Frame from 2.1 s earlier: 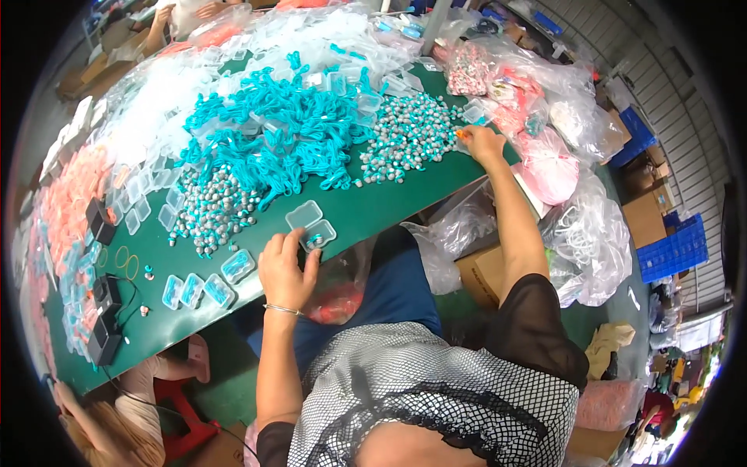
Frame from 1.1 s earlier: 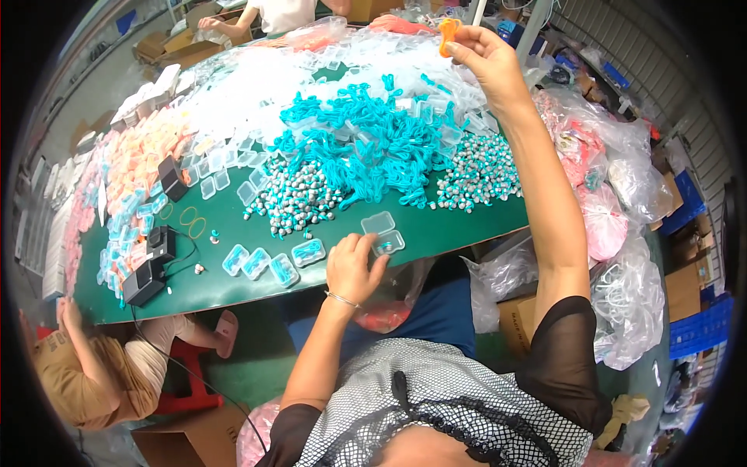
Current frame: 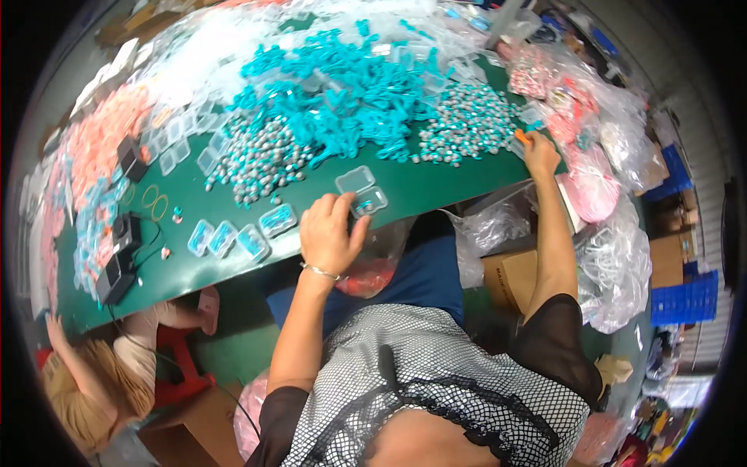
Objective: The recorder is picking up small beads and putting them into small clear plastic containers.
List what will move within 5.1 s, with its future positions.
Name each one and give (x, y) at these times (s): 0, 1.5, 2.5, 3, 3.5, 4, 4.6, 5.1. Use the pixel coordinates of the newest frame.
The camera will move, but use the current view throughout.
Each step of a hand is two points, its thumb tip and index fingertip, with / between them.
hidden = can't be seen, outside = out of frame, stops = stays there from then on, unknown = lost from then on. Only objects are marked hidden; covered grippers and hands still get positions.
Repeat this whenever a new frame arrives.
clear plastic case: (363, 193) (355, 199) (361, 200) (359, 219) (192, 239) stops
clear plastic case: (214, 152) (214, 152) (214, 152) (214, 152) (214, 152) (214, 152) (267, 141) (365, 187)
teal cord bundle: hidden (386, 151) (363, 206) (359, 219) (192, 237) stops
left hand: (363, 218)/(352, 197) (363, 223)/(350, 200) (366, 222)/(348, 189) (361, 225)/(352, 214) (207, 240)/(192, 234) (211, 175)/(194, 156) (259, 147)/(255, 126) (214, 175)/(208, 167)
right hand: (526, 141)/(527, 133) (397, 156)/(394, 147) (372, 181)/(368, 169) (371, 221)/(364, 207) (361, 186)/(353, 178) (347, 182)/(340, 177) (344, 188)/(333, 164) (367, 209)/(356, 186)

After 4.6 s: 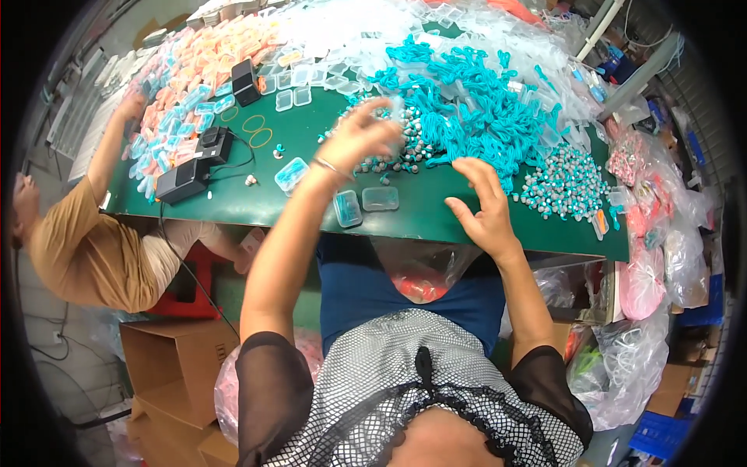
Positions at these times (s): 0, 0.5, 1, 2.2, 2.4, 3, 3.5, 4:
clear plastic case: (394, 124) (463, 203) (456, 202) (460, 205) (459, 205) (458, 205) (454, 204) (441, 212)
teal cord bundle: hidden hidden hidden hidden (462, 164) (461, 168) (452, 207) (443, 216)
left hand: (389, 126)/(386, 106) (326, 132)/(323, 123) (343, 146)/(347, 138) (448, 224)/(451, 193) (448, 227)/(451, 199) (449, 228)/(449, 198) (447, 227)/(446, 197) (438, 234)/(436, 204)
right hand: (450, 196)/(452, 171) (458, 223)/(458, 199) (522, 197)/(524, 191) (475, 165)/(468, 154) (474, 163)/(469, 157) (476, 173)/(470, 168) (468, 210)/(466, 202) (460, 201)/(457, 192)

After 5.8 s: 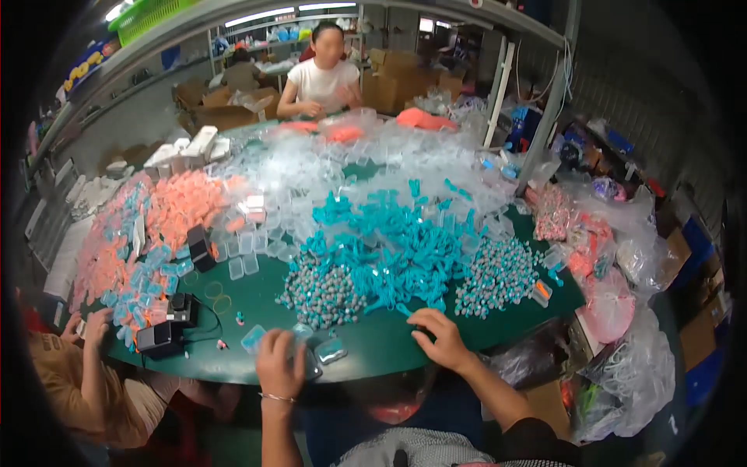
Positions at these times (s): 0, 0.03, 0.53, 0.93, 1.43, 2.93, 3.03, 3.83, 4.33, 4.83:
clear plastic case: (253, 339) (253, 339) (253, 339) (261, 331) (267, 340) (219, 299) (226, 291) (149, 261) hidden hidden
clear plastic case: (301, 335) (297, 336) (295, 336) (298, 336) (289, 342) (220, 300) (228, 293) (150, 261) hidden hidden
filled clear plastic case: hidden hidden hidden hidden (268, 346) (218, 301) (224, 295) (149, 263) hidden hidden
filled clear plastic case: hidden hidden hidden (277, 350) (279, 352) (219, 301) (224, 294) (147, 264) hidden hidden
filled clear plastic case: (310, 365) (310, 365) (310, 365) (310, 365) (296, 359) (225, 301) (226, 294) (141, 266) hidden hidden
filled clear plastic case: (330, 350) (330, 350) (330, 350) (321, 350) (300, 354) (224, 301) (229, 294) (147, 263) hidden hidden
left hand: (305, 348)/(295, 335) (300, 347)/(290, 335) (303, 346)/(290, 332) (291, 354)/(277, 321) (291, 353)/(278, 333) unknown
right hand: (413, 338)/(410, 323) (413, 334)/(410, 323) (379, 310)/(375, 302) (335, 357)/(315, 337) (304, 362)/(289, 330) (224, 309)/(227, 284) (225, 301)/(230, 278) (131, 241)/(133, 240) (315, 289)/(306, 282) (450, 311)/(448, 305)

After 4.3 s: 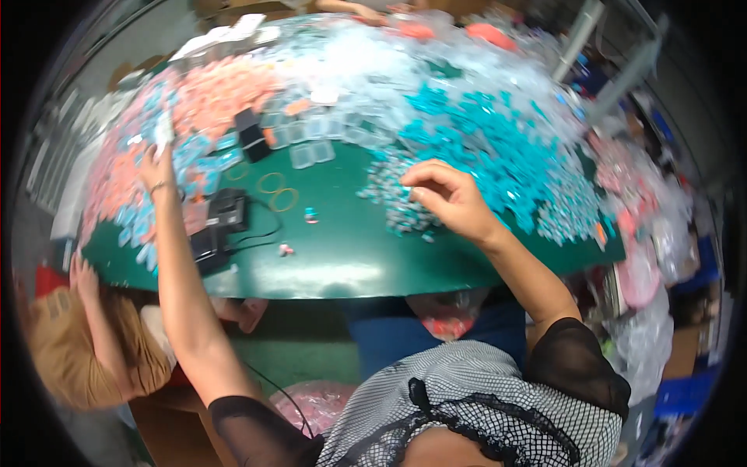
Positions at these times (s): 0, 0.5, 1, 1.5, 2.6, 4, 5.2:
clear plastic case: hidden (526, 133) (526, 133) (513, 120) (489, 211) (488, 209) (501, 252)
left hand: (175, 139)/(165, 140) (417, 241)/(418, 229) (428, 241)/(432, 231) (436, 244)/(437, 233) (335, 45)/(318, 47) (487, 162)/(498, 144) (435, 242)/(430, 232)
right hand: (419, 192)/(408, 183) (528, 236)/(528, 229) (528, 149)/(528, 131) (517, 130)/(508, 118) (493, 232)/(494, 225) (500, 220)/(500, 213) (517, 260)/(518, 261)

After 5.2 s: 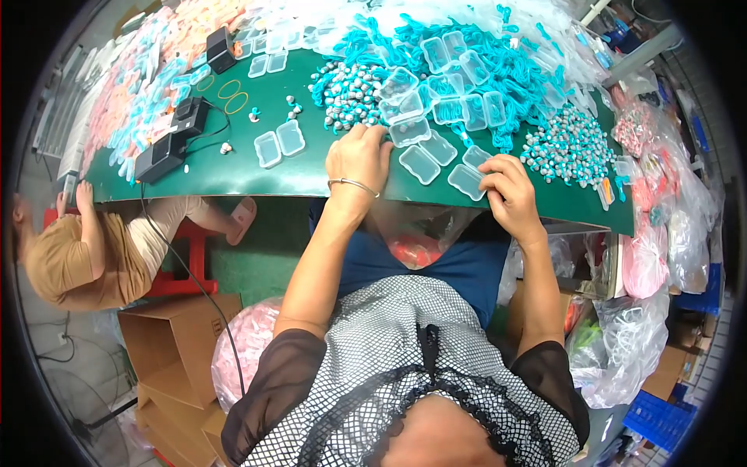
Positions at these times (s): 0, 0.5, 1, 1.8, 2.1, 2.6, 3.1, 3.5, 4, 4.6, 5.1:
clear plastic case: (473, 173) (474, 183) (472, 184) (473, 180) (472, 179) (474, 185) (473, 183) (474, 182) (480, 192) (409, 187) (347, 168)
clear plastic case: (428, 156) (428, 156) (428, 156) (428, 156) (428, 156) (428, 156) (428, 156) (428, 156) (428, 156) (428, 156) (453, 158)
teal cord bundle: (463, 135) (463, 135) (463, 135) (463, 135) (463, 135) (464, 138) (474, 188) (479, 190) (481, 190) (410, 187) (347, 166)
left hand: (389, 147)/(383, 135) (372, 156)/(373, 146) (396, 172)/(400, 160) (467, 199)/(461, 195) (469, 207)/(465, 187) (465, 210)/(464, 184) (462, 210)/(465, 175) (462, 210)/(466, 179) (467, 206)/(470, 174) (398, 201)/(392, 182) (293, 121)/(287, 110)
right hand: (490, 186)/(488, 186) (502, 190)/(495, 189) (520, 163)/(524, 157) (487, 200)/(484, 192) (485, 200)/(485, 195) (469, 144)/(476, 138) (488, 192)/(489, 184) (492, 185)/(488, 166) (487, 204)/(488, 183) (440, 194)/(440, 166) (449, 182)/(452, 171)

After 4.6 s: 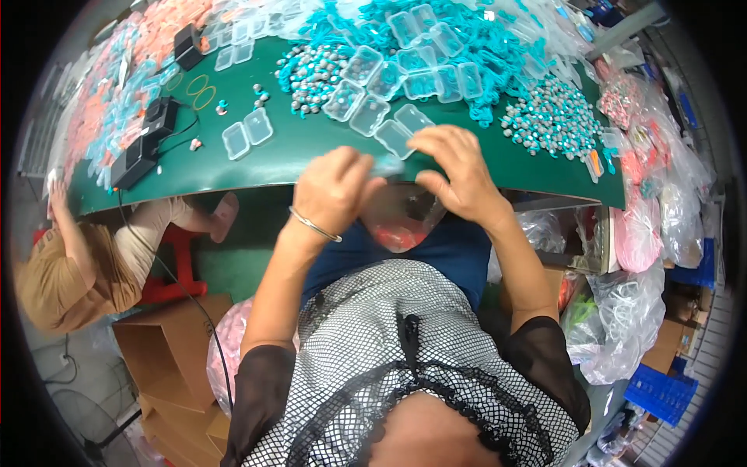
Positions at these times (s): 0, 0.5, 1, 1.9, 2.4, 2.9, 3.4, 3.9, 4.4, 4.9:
clear plastic case: (386, 167) (319, 152) stops
clear plastic case: (405, 131) (431, 133) (440, 143) (440, 143) (435, 132) (437, 145) (436, 153) stops
teal cord bundle: (386, 167) (320, 150) stops
teal cord bundle: hidden hidden (481, 111) (481, 111) (481, 111) (481, 111) (456, 152) (444, 170) (440, 163) (435, 165)
left hand: (375, 182)/(367, 162) (263, 109)/(256, 98) (307, 109)/(313, 106) (433, 162)/(431, 154) (438, 156)/(434, 146) (437, 178)/(433, 143) (430, 185)/(428, 147) stops
right hand: (419, 172)/(418, 142) (428, 159)/(431, 147) (477, 139)/(480, 130) (466, 157)/(465, 149) (457, 157)/(453, 155) (484, 124)/(488, 122) (475, 163)/(478, 155) (465, 168)/(467, 162) (462, 150)/(455, 143) (454, 166)/(457, 159)

